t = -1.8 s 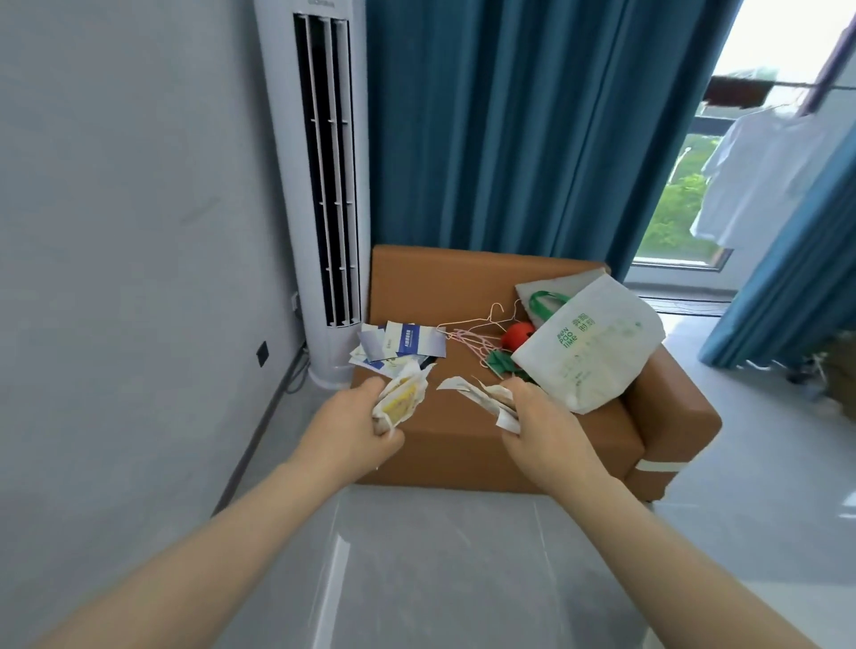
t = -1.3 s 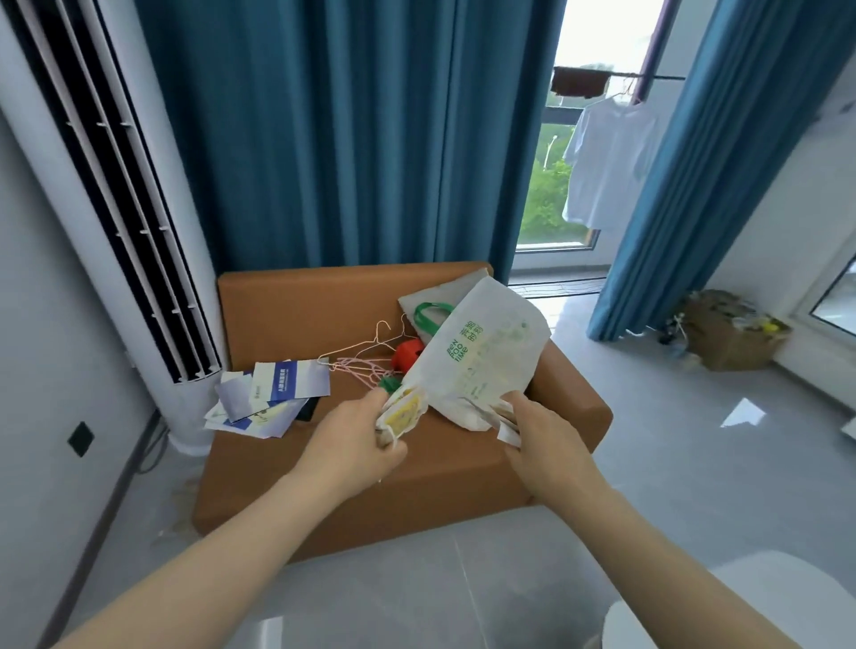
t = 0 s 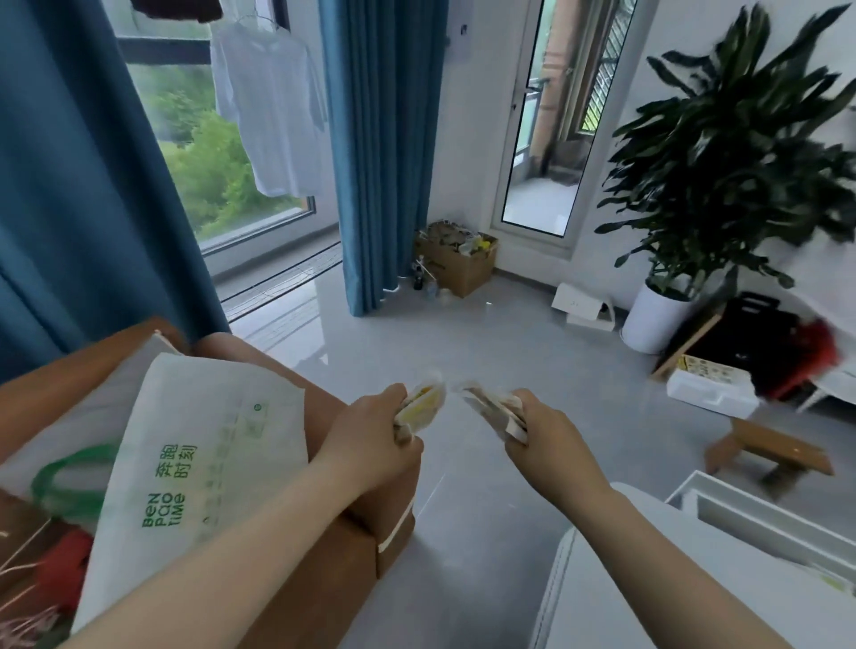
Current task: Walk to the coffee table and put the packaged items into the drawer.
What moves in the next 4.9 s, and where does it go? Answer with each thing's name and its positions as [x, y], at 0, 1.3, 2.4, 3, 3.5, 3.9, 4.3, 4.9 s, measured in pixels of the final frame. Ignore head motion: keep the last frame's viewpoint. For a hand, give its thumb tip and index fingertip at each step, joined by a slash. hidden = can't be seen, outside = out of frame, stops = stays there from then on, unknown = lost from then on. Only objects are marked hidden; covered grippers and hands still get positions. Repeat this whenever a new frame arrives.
bunch of yellow and white packets: [420, 405] [590, 300] [676, 291] [766, 313] [831, 340] outside outside outside
bunch of beige and white packets: [496, 411] [628, 325] [695, 316] [782, 344] [839, 358] outside outside outside
left hand: [408, 429]/[402, 416] [579, 310]/[576, 301] [665, 292]/[665, 289] [752, 313]/[751, 308] [819, 333]/[824, 336] [855, 354]/outside outside outside
right hand: [513, 428]/[503, 406] [634, 330]/[630, 316] [693, 322]/[699, 308] [775, 345]/[785, 341] [826, 360]/[844, 357] [839, 374]/outside outside outside

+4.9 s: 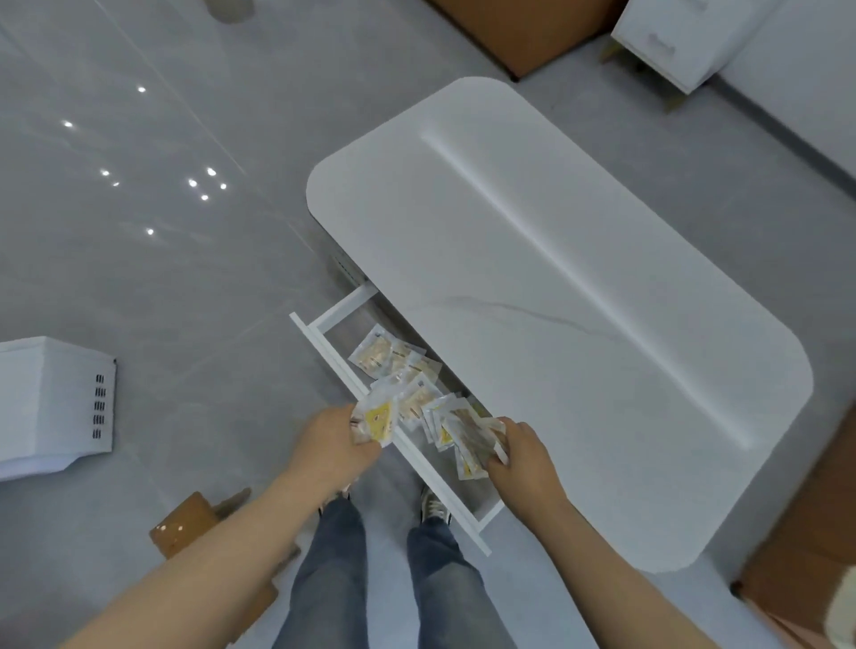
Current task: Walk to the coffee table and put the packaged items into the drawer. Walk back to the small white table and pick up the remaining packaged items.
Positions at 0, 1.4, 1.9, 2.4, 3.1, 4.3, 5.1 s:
bunch of yellow and white packets: [376, 416] [361, 325] [357, 327] [355, 329] [355, 328] hidden hidden
bunch of beige and white packets: [473, 435] [396, 347] [386, 351] [387, 364] [398, 365] hidden hidden
left hand: [376, 439]/[369, 437] [359, 327]/[346, 305] [353, 338]/[350, 324] [358, 349]/[359, 335] [374, 357]/[375, 341] unknown
right hand: [487, 449]/[485, 432] [406, 359]/[405, 352] [395, 361]/[396, 352] [415, 369]/[418, 357] [429, 376]/[433, 362] unknown

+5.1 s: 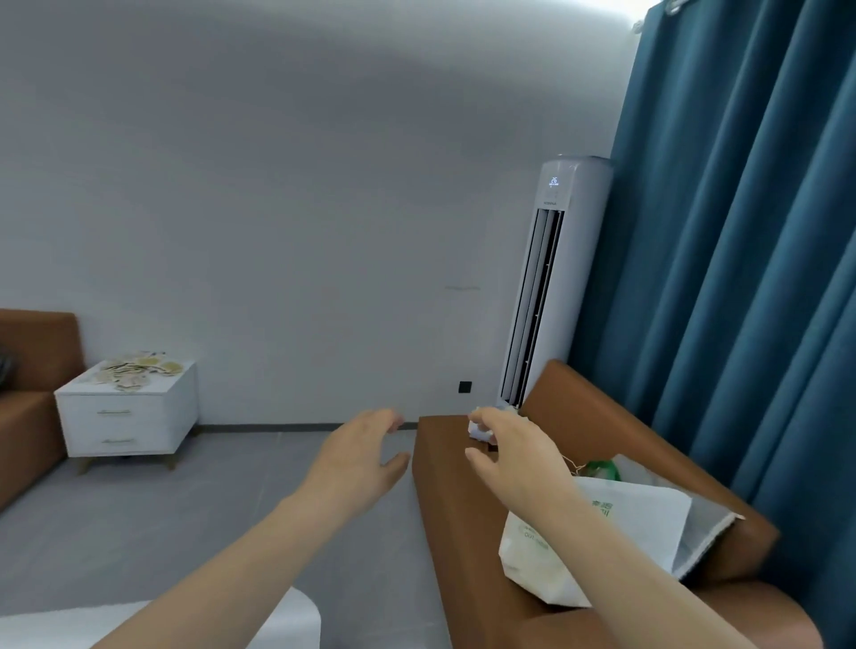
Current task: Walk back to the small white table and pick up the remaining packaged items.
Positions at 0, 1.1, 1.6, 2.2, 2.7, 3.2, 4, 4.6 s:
left hand: [409, 445]/[403, 413] [391, 316]/[386, 304] [348, 290]/[343, 281] [297, 282]/[290, 275] [233, 267]/[228, 261] [200, 268]/[194, 263] [129, 284]/[125, 281] [122, 300]/[118, 300]
right hand: [469, 443]/[466, 412] [421, 311]/[417, 297] [374, 288]/[370, 278] [317, 278]/[312, 270] [255, 267]/[249, 260] [224, 267]/[218, 263] [157, 284]/[153, 281] [154, 301]/[151, 301]

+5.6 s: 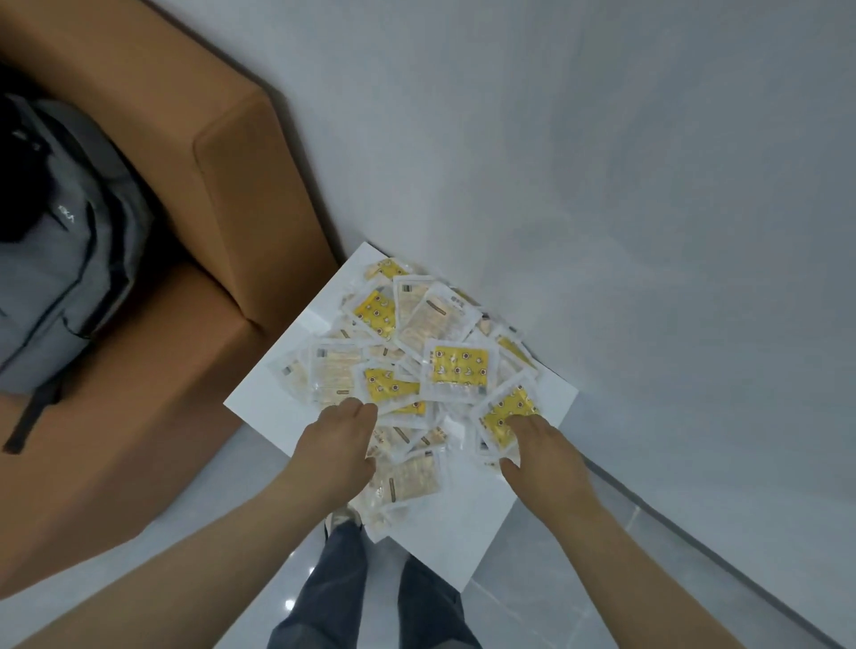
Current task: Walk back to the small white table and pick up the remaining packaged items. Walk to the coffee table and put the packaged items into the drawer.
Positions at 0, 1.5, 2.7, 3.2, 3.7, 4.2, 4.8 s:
bunch of yellow and white packets: [388, 385] [393, 386] [405, 386] [394, 370] [376, 224] hidden hidden
thin bunch of yellow and white packets: [508, 415] [503, 418] [488, 423] [496, 420] [636, 340] hidden hidden
left hand: [374, 449]/[374, 415] [396, 428]/[403, 373] [376, 405]/[394, 371] [355, 386]/[372, 372] [312, 279]/[239, 294] unknown
right hand: [504, 451]/[505, 415] [473, 454]/[507, 397] [493, 444]/[496, 409] [502, 445]/[501, 394] [646, 412]/[637, 280] unknown

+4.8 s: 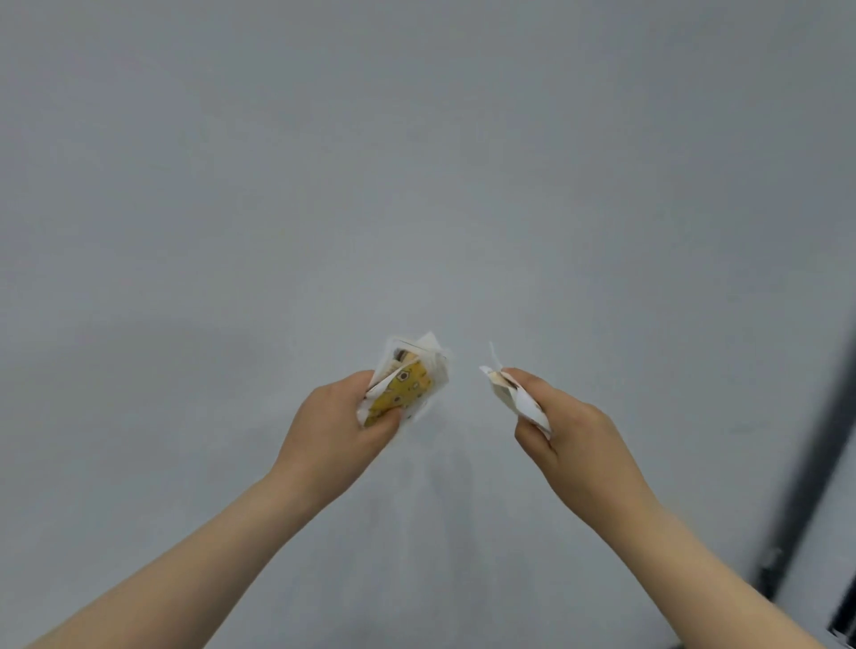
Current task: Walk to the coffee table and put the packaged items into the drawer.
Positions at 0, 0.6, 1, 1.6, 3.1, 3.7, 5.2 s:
bunch of yellow and white packets: [405, 383] [661, 364] outside outside hidden hidden hidden
thin bunch of yellow and white packets: [515, 396] [785, 402] outside outside hidden hidden hidden
left hand: [396, 406]/[389, 412] [647, 382]/[643, 386] outside outside unknown
right hand: [525, 421]/[500, 370] [787, 424]/[768, 372] outside outside unknown

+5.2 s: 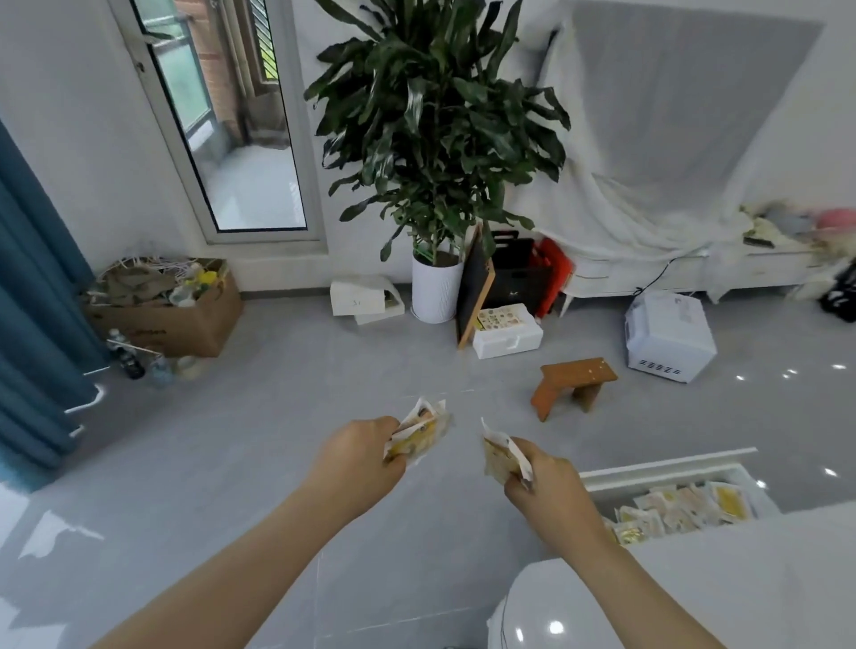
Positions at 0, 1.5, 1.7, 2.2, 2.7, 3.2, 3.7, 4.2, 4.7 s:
bunch of yellow and white packets: [417, 431] [582, 304] [604, 313] [641, 320] [656, 318] [700, 351] [707, 379] [689, 433] [678, 492]
thin bunch of yellow and white packets: [504, 456] [602, 354] [623, 358] [651, 367] [652, 353] [690, 381] [683, 411] [645, 461] [619, 498]
left hand: [396, 447]/[388, 447] [567, 301]/[568, 301] [591, 308]/[592, 310] [628, 313]/[627, 315] [645, 309]/[648, 313] [694, 340]/[695, 346] [703, 370]/[703, 370] [688, 425]/[694, 430] [675, 482]/[682, 488]
right hand: [514, 478]/[495, 444] [601, 360]/[604, 349] [621, 361]/[625, 356] [645, 370]/[649, 368] [644, 354]/[664, 355] [684, 380]/[691, 385] [675, 415]/[684, 413] [646, 464]/[650, 471] [618, 503]/[621, 510]

